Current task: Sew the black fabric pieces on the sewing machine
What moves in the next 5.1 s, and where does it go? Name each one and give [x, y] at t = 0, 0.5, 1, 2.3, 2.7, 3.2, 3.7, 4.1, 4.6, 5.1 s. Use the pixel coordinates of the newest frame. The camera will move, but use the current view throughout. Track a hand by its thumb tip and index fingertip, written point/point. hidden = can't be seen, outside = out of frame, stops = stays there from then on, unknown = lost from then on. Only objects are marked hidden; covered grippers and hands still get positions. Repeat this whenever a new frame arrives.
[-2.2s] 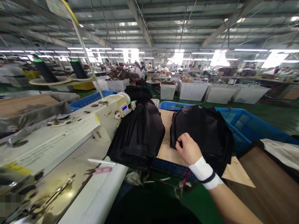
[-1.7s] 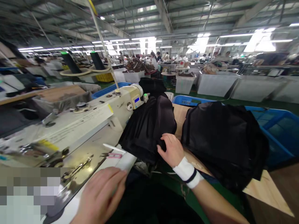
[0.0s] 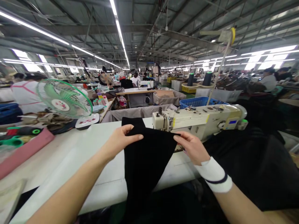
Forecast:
black fabric piece: [147, 159] [149, 167] [150, 176] [154, 166] [155, 165] [163, 166] [157, 174] [155, 181] [156, 181] [154, 185]

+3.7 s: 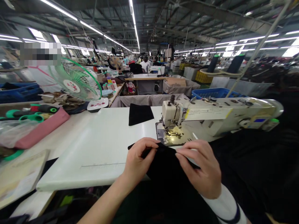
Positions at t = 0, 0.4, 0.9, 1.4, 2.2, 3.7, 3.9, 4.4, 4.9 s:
black fabric piece: [164, 169] [162, 176] [163, 177] [161, 180] [164, 180] [160, 182] [159, 183] [159, 179] [160, 183]
left hand: [154, 148]/[157, 150] [159, 153]/[158, 152] [163, 156]/[160, 156] [163, 152]/[160, 156] [164, 152]/[160, 157] [159, 151]/[158, 152] [159, 153]/[158, 152] [155, 148]/[154, 149] [158, 151]/[159, 152]
right hand: [181, 153]/[177, 152] [170, 152]/[165, 151] [168, 151]/[162, 151] [167, 152]/[161, 152] [171, 148]/[164, 149] [167, 150]/[162, 150] [167, 151]/[162, 150] [169, 149]/[164, 148] [166, 151]/[161, 152]

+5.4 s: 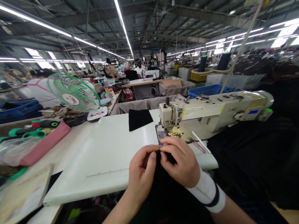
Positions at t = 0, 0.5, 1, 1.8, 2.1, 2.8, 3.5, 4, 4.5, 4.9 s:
black fabric piece: [163, 182] [164, 174] [159, 172] [159, 171] [158, 172] [157, 163] [163, 162] [162, 163] [162, 162] [164, 160]
left hand: [154, 152]/[159, 151] [162, 153]/[164, 152] [157, 149]/[159, 150] [157, 149]/[158, 149] [157, 150]/[155, 150] [135, 147]/[130, 147] [137, 148]/[135, 147] [136, 148]/[135, 149] [137, 146]/[132, 148] [140, 148]/[136, 145]
right hand: [166, 151]/[161, 152] [167, 150]/[167, 152] [160, 158]/[163, 154] [165, 149]/[162, 151] [162, 149]/[162, 153] [181, 153]/[181, 155] [186, 144]/[186, 143] [185, 145]/[188, 143] [185, 146]/[186, 144] [186, 140]/[186, 142]

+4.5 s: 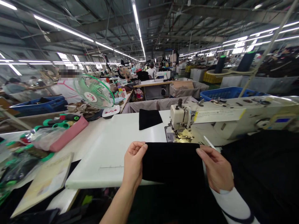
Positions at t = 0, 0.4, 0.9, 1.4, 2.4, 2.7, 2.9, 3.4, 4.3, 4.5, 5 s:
black fabric piece: [172, 163] [171, 161] [169, 161] [148, 154] [163, 159] [164, 158] [164, 160] [163, 151] [159, 129] [158, 126] [154, 125]
right hand: [197, 149]/[198, 148] [199, 143]/[199, 145] [198, 143]/[199, 144] [186, 164]/[190, 167] [190, 170]/[186, 170] [191, 170]/[186, 169] [191, 171]/[186, 169] [191, 171]/[185, 170] [182, 142]/[179, 142] [182, 140]/[178, 139] [191, 164]/[184, 157]

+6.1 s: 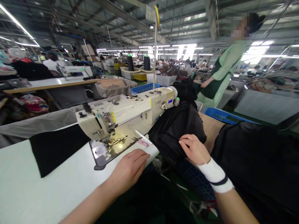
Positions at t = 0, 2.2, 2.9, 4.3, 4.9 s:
black fabric piece: [187, 128] hidden [66, 205] outside outside
right hand: [180, 141]/[178, 143] outside [99, 162]/[108, 164] [109, 163]/[115, 159] [106, 163]/[110, 160]

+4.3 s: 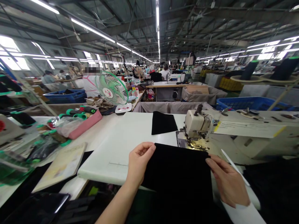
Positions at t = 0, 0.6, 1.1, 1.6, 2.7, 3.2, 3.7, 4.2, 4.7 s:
black fabric piece: [178, 171] [177, 169] [180, 169] [169, 170] [176, 164] [176, 150] [175, 135] [171, 127] [166, 124]
left hand: [155, 146]/[154, 146] [156, 145]/[148, 145] [156, 146]/[144, 149] [183, 139]/[183, 139] [187, 139]/[187, 137] [188, 183]/[198, 177] [188, 157]/[193, 155] [186, 142]/[190, 142] [185, 137]/[183, 134]
right hand: [206, 158]/[206, 157] [208, 157]/[207, 157] [209, 153]/[212, 156] [196, 197]/[194, 196] [208, 188]/[200, 183] [206, 182]/[198, 175] [197, 158]/[195, 158] [295, 194]/outside outside

